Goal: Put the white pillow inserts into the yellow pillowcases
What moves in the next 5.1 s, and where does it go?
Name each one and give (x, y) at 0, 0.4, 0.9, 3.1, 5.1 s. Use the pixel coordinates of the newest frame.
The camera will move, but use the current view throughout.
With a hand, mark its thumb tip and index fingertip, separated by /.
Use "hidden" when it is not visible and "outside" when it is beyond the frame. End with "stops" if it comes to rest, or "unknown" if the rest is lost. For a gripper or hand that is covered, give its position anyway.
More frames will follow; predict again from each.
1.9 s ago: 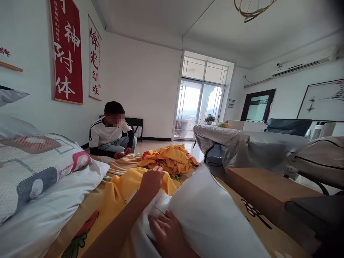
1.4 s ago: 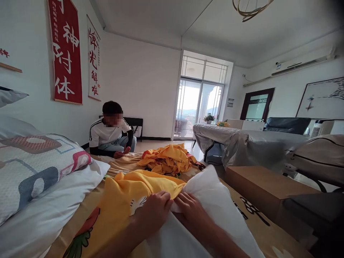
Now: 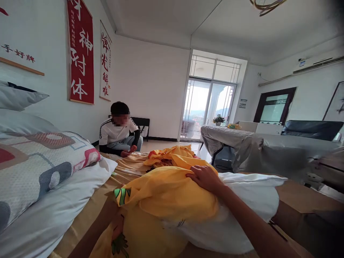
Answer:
white pillow insert: (242, 204) (238, 195) (240, 196) (222, 198) (204, 194)
yellow pillowcase with carrot print: (159, 204) (157, 197) (161, 195) (144, 179) (122, 208)
left hand: (129, 193)/(130, 192) (133, 186)/(135, 182) (132, 193)/(134, 194) (133, 177)/(131, 179) (171, 202)/(170, 205)
right hand: (186, 172)/(192, 174) (171, 163)/(167, 150) (152, 162)/(154, 163) (216, 153)/(215, 154) (174, 201)/(168, 206)

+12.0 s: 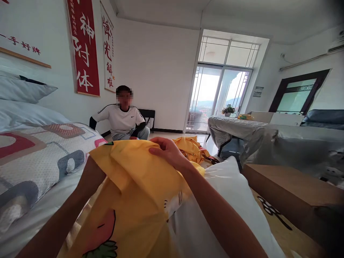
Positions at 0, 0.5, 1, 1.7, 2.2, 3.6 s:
yellow pillowcase with carrot print: (134, 197) (140, 202) (137, 197) (135, 201) (133, 210) (128, 182)
left hand: (120, 155)/(118, 155) (140, 159)/(138, 161) (134, 166)/(130, 165) (121, 163)/(122, 153) (129, 172)/(130, 168) unknown
right hand: (148, 151)/(148, 146) (141, 149)/(145, 147) (151, 145)/(149, 148) (143, 149)/(145, 153) (135, 153)/(134, 153) (129, 151)/(136, 153)

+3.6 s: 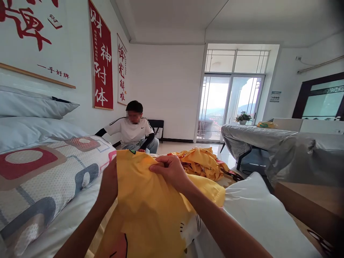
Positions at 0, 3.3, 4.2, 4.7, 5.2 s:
white pillow insert: (250, 215) (228, 227) (227, 197) (228, 210) (221, 208)
right hand: (147, 169)/(154, 171) (217, 181)/(213, 175) (207, 211)/(195, 207) (207, 241)/(203, 243) (211, 254)/(207, 253)

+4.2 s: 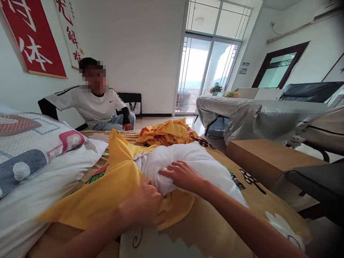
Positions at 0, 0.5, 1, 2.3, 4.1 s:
white pillow insert: (188, 161) (190, 170) (184, 170) (202, 194) (177, 188)
yellow pillowcase with carrot print: (116, 186) (119, 183) (118, 187) (115, 177) (157, 157)
left hand: (164, 207)/(157, 205) (161, 188)/(158, 192) (161, 181)/(156, 183) (180, 162)/(181, 163) (99, 179)/(100, 179)
right hand: (170, 175)/(160, 174) (170, 196)/(167, 198) (172, 205)/(169, 205) (162, 180)/(156, 178) (159, 205)/(157, 198)

